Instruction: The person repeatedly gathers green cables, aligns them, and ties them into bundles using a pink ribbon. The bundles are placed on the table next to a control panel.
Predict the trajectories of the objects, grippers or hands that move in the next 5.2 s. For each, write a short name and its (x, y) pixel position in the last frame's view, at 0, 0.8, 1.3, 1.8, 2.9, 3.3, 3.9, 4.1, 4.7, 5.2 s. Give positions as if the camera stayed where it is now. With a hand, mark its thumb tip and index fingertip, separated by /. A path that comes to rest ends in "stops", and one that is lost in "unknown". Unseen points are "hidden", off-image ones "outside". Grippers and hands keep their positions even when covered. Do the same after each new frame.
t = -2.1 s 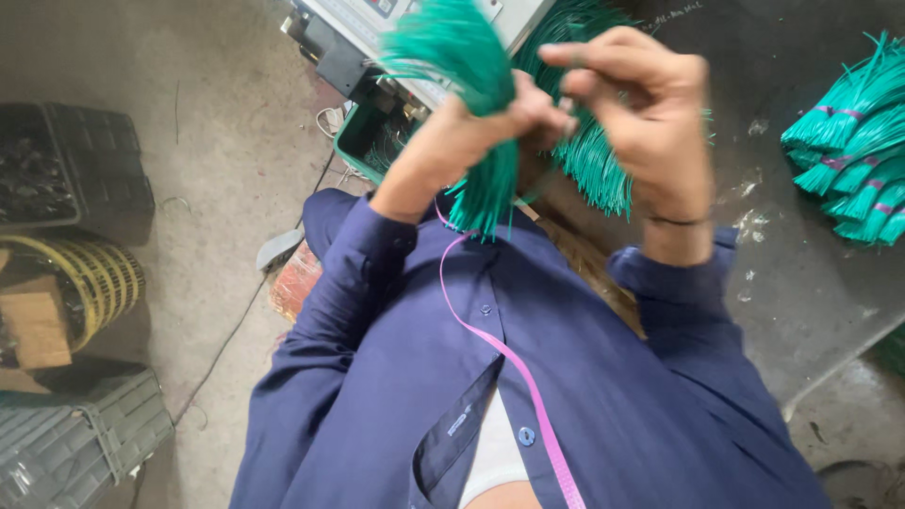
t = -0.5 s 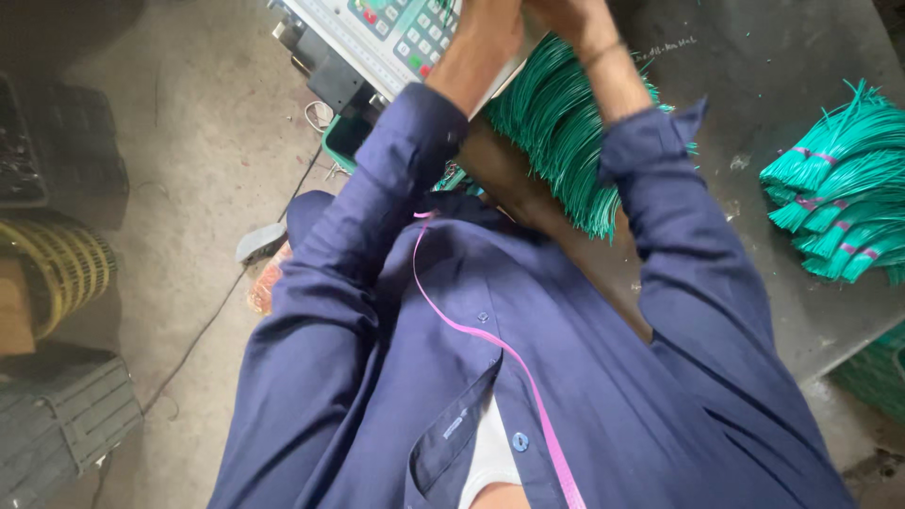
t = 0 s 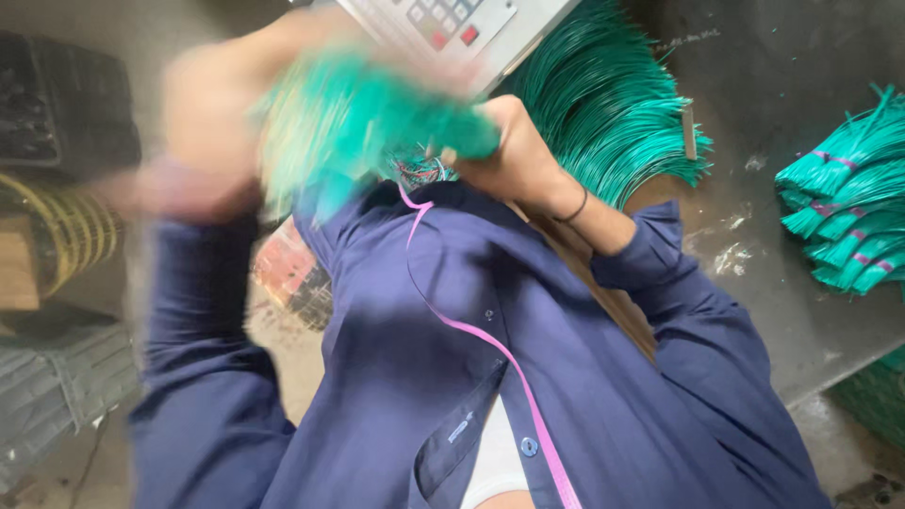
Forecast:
bundle of green cables: (389, 120) (339, 267) (434, 162) (452, 131) (585, 115) (582, 112) (584, 119) (589, 115) (587, 117) (593, 104)
pink ribbon: (488, 338) (488, 338) (423, 126) hidden (573, 149) (570, 150) (568, 155) (580, 156) (575, 155) (569, 129)
left hand: (418, 85)/(405, 79) (406, 247)/(408, 243) (417, 180)/(416, 166) (455, 165)/(448, 144) (601, 147)/(591, 149) (584, 149)/(573, 143) (580, 141)/(579, 135) (586, 159)/(590, 155) (579, 154)/(587, 151) (582, 130)/(562, 146)
right hand: (443, 154)/(433, 147) (427, 267)/(392, 214) (514, 187)/(504, 176) unknown

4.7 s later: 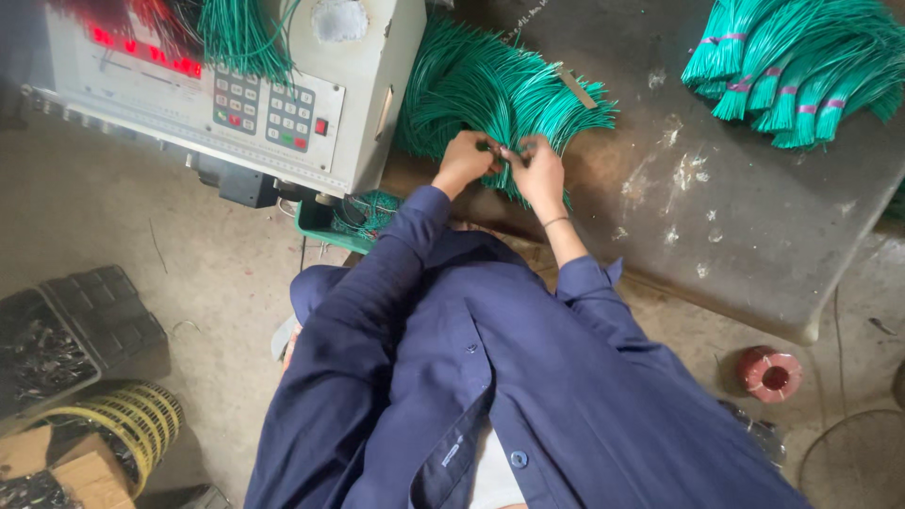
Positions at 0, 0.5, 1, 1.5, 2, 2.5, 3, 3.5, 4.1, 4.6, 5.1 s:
bundle of green cables: (495, 116) (491, 104) (487, 84) (494, 105) (494, 105) (494, 105) (503, 105) (583, 92) (789, 133) (823, 106) (823, 106)
pink ribbon: (502, 153) (481, 136) (457, 211) (467, 164) (459, 155) (450, 152) (462, 311) (474, 387) (463, 391) stops
flat metal blade: (577, 89) (577, 89) (577, 89) (569, 85) (574, 89) (595, 122) (616, 156) stops
left hand: (502, 151)/(508, 145) (488, 133)/(481, 154) (535, 185)/(523, 211) (475, 163)/(465, 160) (476, 149)/(479, 163) (467, 142)/(456, 149) (563, 452)/(563, 449) (439, 380)/(475, 373) (312, 281)/(325, 287) (362, 256)/(370, 256) (384, 238)/(391, 239)
right hand: (503, 149)/(513, 143) (488, 157)/(498, 129) (452, 131)/(450, 112) (569, 93)/(582, 81) (580, 92)/(592, 87) (531, 138)/(521, 134) (467, 140)/(498, 122) (604, 117)/(597, 111) (786, 154)/(791, 136) (552, 166)/(570, 162) (527, 159)/(555, 151)

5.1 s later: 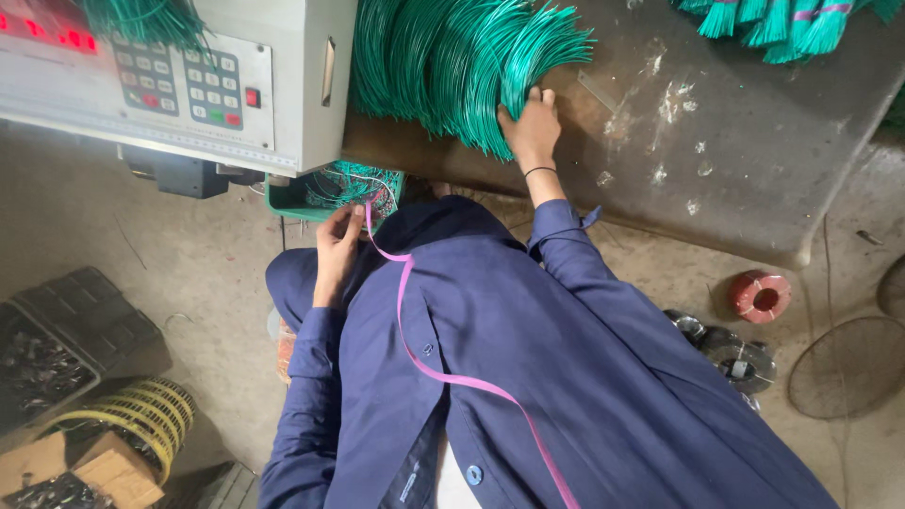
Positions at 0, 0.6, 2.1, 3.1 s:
bundle of green cables: (530, 59) (547, 63) (569, 81) (320, 153)
left hand: (358, 210)/(366, 210) (352, 197)/(361, 208) (338, 165)/(358, 171) (297, 165)/(318, 94)
right hand: (501, 105)/(531, 93) (525, 118)/(554, 99) (547, 96)/(552, 89) (426, 228)/(410, 212)

